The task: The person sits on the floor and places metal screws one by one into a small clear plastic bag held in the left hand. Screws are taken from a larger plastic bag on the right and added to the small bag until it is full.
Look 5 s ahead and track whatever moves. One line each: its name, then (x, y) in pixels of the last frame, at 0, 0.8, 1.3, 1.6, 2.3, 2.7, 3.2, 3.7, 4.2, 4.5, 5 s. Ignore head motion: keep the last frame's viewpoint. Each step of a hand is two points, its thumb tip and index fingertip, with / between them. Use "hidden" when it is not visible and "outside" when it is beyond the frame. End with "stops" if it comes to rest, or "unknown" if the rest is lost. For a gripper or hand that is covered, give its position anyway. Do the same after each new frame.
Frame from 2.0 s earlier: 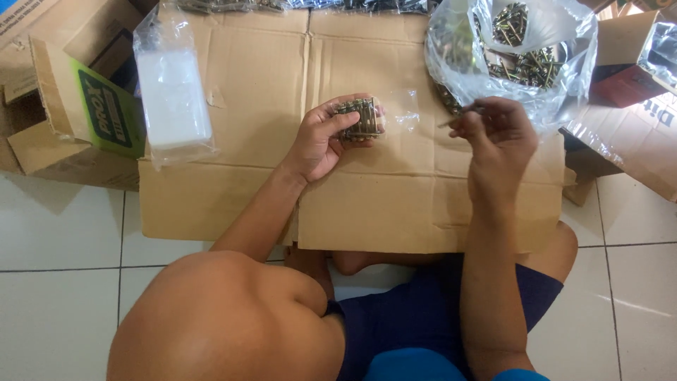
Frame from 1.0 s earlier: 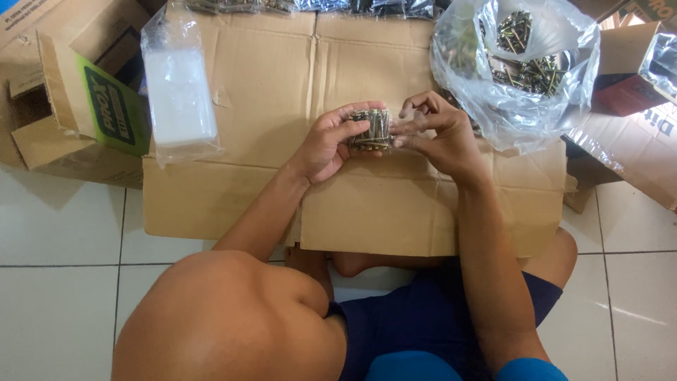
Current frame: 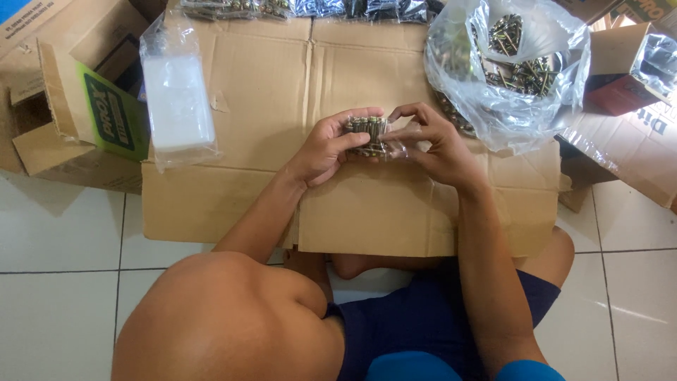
metal screw: hidden hidden hidden hidden hidden (419, 121) (390, 135) hidden hidden hidden hidden
left hand: (370, 138)/(379, 109) (374, 139)/(383, 118) (367, 127)/(375, 101) (363, 127)/(374, 108) (360, 120)/(376, 109) (362, 119)/(376, 105) (357, 122)/(372, 101) (362, 124)/(378, 105) (363, 135)/(377, 105) (362, 128)/(377, 105) (367, 141)/(380, 106)
right hand: (390, 154)/(382, 137) (399, 145)/(381, 147) (480, 111)/(469, 89) (515, 77)/(510, 71) (538, 78)/(542, 79) (428, 120)/(440, 114) (397, 141)/(405, 126) (387, 140)/(385, 131) (390, 148)/(382, 139) (391, 142)/(385, 132) (391, 146)/(381, 144)

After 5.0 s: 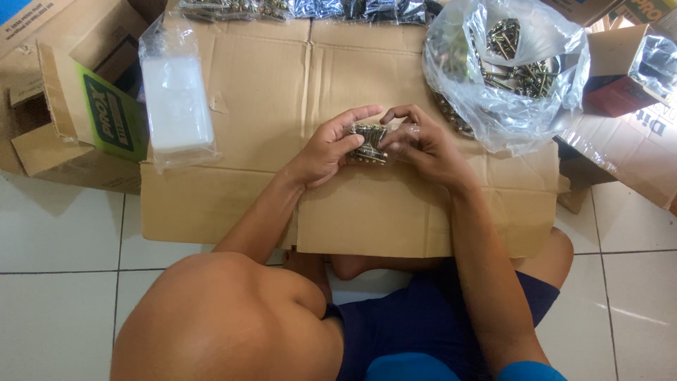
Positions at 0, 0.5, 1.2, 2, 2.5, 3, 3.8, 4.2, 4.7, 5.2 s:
small clear plastic bag of screws: (369, 142) (371, 138) (365, 129) (325, 100) (360, 128) stops
metal screw: hidden hidden hidden hidden (427, 139) (390, 132) (453, 129) (414, 145) (420, 154) (441, 147)
left hand: (365, 142)/(378, 107) (373, 144)/(378, 111) (365, 136)/(366, 102) (312, 101)/(319, 74) (363, 145)/(363, 95) (362, 144)/(367, 96) (356, 138)/(360, 91) (364, 140)/(362, 99) stops
right hand: (389, 147)/(378, 145) (390, 153)/(382, 147) (453, 132)/(450, 121) (530, 73)/(534, 71) (442, 140)/(431, 123) (398, 141)/(401, 125) (463, 122)/(453, 119) (390, 143)/(382, 124) (384, 154)/(380, 141) (402, 142)/(412, 131)

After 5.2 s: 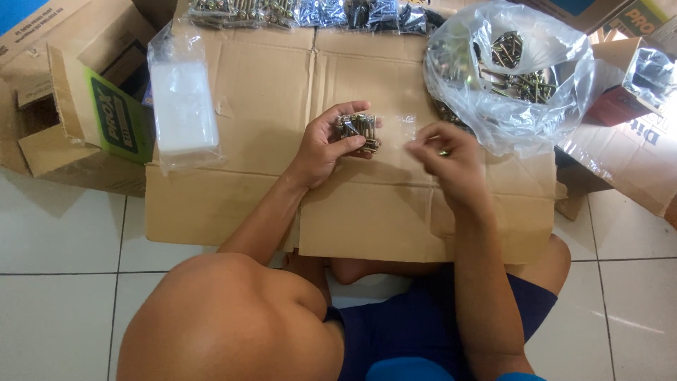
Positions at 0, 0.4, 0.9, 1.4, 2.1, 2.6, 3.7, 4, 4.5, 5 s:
metal screw: (442, 151) (465, 123) (414, 124) (378, 126) hidden hidden hidden hidden hidden hidden
left hand: (364, 140)/(365, 105) (354, 130)/(356, 96) (345, 118)/(362, 100) (348, 119)/(365, 100) (351, 123)/(366, 103) (358, 134)/(367, 104) (346, 118)/(367, 105) (354, 130)/(369, 107) (350, 126)/(366, 101) (349, 140)/(369, 102)
right hand: (405, 146)/(414, 135) (462, 127)/(457, 116) (420, 121)/(431, 109) (380, 129)/(394, 115) (382, 139)/(384, 125) (385, 138)/(380, 129) (384, 131)/(377, 126) (382, 136)/(374, 135) stops

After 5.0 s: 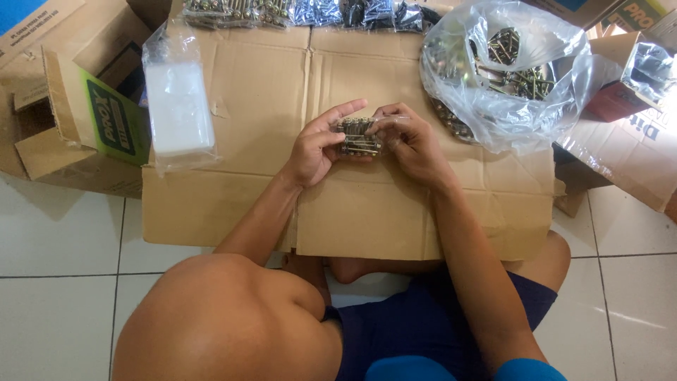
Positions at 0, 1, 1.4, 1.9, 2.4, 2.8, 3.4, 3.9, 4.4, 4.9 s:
small clear plastic bag of screws: (360, 138) (360, 131) (356, 133) (347, 120) (331, 114) (341, 122) (346, 125) stops
metal screw: hidden hidden hidden hidden hidden hidden (387, 110) (378, 114) (379, 121) (376, 121)
left hand: (343, 139)/(363, 101) (346, 123)/(361, 111) (356, 130)/(362, 111) (332, 107)/(354, 99) (309, 100)/(337, 90) (323, 107)/(349, 96) (336, 117)/(352, 95) (334, 118)/(352, 94) (345, 133)/(356, 100) (353, 145)/(355, 99)
right hand: (381, 133)/(370, 132) (381, 127)/(371, 128) (378, 133)/(370, 128) (549, 94)/(515, 83) (516, 75)/(530, 83) (527, 92)/(530, 64) (390, 112)/(400, 103) (390, 122)/(389, 112) (389, 116)/(388, 110) (387, 126)/(388, 116)

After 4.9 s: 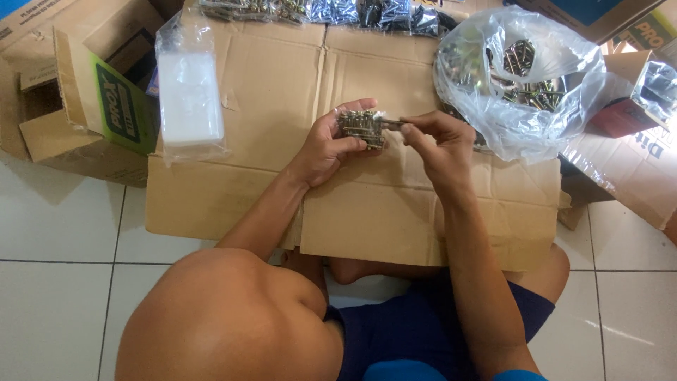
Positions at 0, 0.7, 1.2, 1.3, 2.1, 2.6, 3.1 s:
left hand: (366, 146)/(370, 99) (373, 143)/(375, 101) (372, 149)/(374, 103) (371, 149)/(374, 103) (377, 148)/(375, 99) (381, 153)/(378, 100) (375, 158)/(377, 101)
right hand: (402, 129)/(403, 118) (404, 130)/(406, 121) (387, 129)/(389, 120) (386, 135)/(384, 127) (385, 130)/(390, 125) (386, 135)/(384, 132) (382, 143)/(377, 139)

